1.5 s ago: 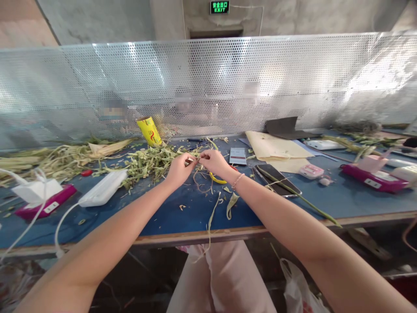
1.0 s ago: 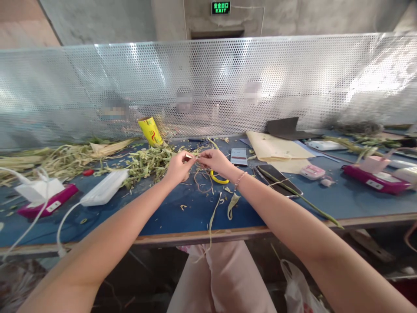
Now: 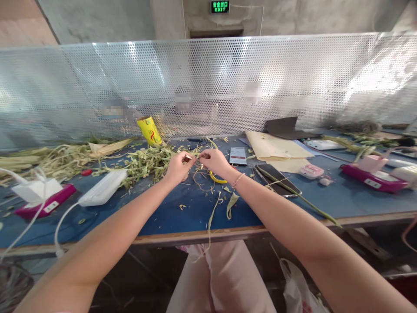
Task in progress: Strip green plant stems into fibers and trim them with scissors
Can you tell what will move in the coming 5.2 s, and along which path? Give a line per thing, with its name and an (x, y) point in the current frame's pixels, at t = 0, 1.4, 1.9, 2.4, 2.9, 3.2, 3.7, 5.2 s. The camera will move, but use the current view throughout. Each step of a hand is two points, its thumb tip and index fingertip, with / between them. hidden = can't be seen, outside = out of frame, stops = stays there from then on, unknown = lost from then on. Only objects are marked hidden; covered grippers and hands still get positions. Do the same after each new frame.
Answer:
knotted pale green plant strip: (195, 158) (193, 158) (194, 158) (193, 158) (193, 157) (193, 157) (192, 157) (188, 165)
right hand: (202, 160)/(198, 161) (198, 159)/(197, 159) (201, 161)/(197, 160) (197, 160)/(196, 158) (199, 157)/(196, 154) (198, 158)/(194, 152) (196, 160)/(191, 153) (199, 156)/(186, 151)

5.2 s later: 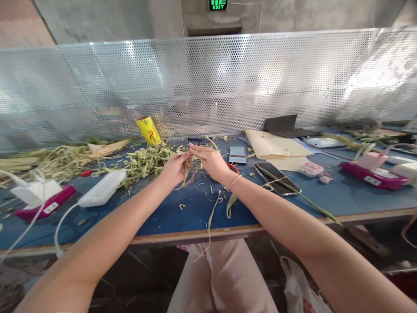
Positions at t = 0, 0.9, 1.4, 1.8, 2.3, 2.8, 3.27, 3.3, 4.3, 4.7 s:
knotted pale green plant strip: (188, 164) (191, 165) (190, 165) (191, 162) (191, 159) (193, 158) stops
right hand: (198, 155)/(185, 150) (198, 155)/(191, 157) (198, 155)/(193, 156) (196, 155)/(192, 154) (197, 153)/(192, 153) (200, 154)/(193, 155) (196, 156)/(194, 159) stops

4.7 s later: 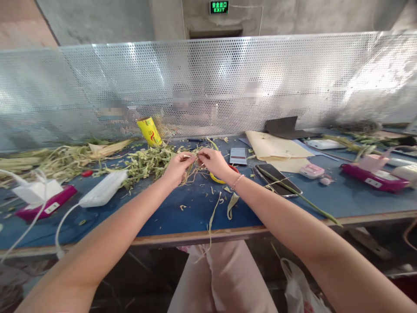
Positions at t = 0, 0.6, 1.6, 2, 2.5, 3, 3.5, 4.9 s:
left hand: (198, 157)/(194, 157) (198, 156)/(195, 156) (197, 155)/(183, 158) (197, 155)/(190, 157) (198, 155)/(191, 157) (192, 151)/(192, 158) (194, 155)/(193, 159) (198, 162)/(195, 166)

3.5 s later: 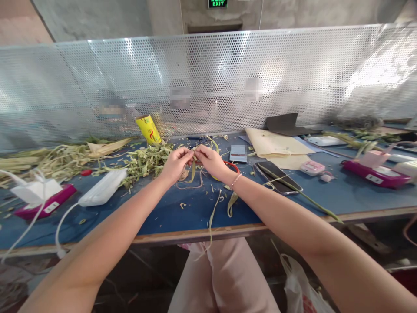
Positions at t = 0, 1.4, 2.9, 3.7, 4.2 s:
right hand: (195, 153)/(195, 158) (199, 153)/(203, 159) (198, 145)/(203, 153) (197, 149)/(199, 153) (199, 157)/(208, 162)

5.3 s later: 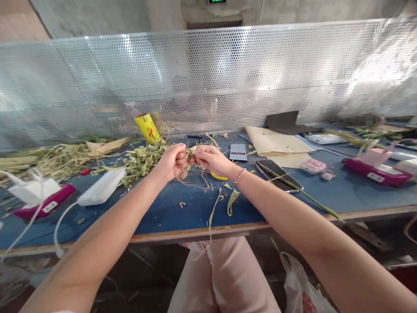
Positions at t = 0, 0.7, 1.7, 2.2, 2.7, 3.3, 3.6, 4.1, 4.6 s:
knotted pale green plant strip: (190, 157) (194, 156) (198, 160) (201, 164) stops
left hand: (186, 145)/(176, 153) (189, 150)/(190, 157) (197, 153)/(198, 149) (201, 156)/(199, 156) (200, 156)/(198, 157) (200, 153)/(198, 157) (200, 153)/(198, 156) (201, 157)/(199, 158) (202, 156)/(200, 160)
right hand: (193, 152)/(202, 161) (198, 149)/(202, 154) (199, 150)/(203, 155) (199, 152)/(201, 155) (199, 153)/(201, 157) (200, 154)/(203, 157) stops

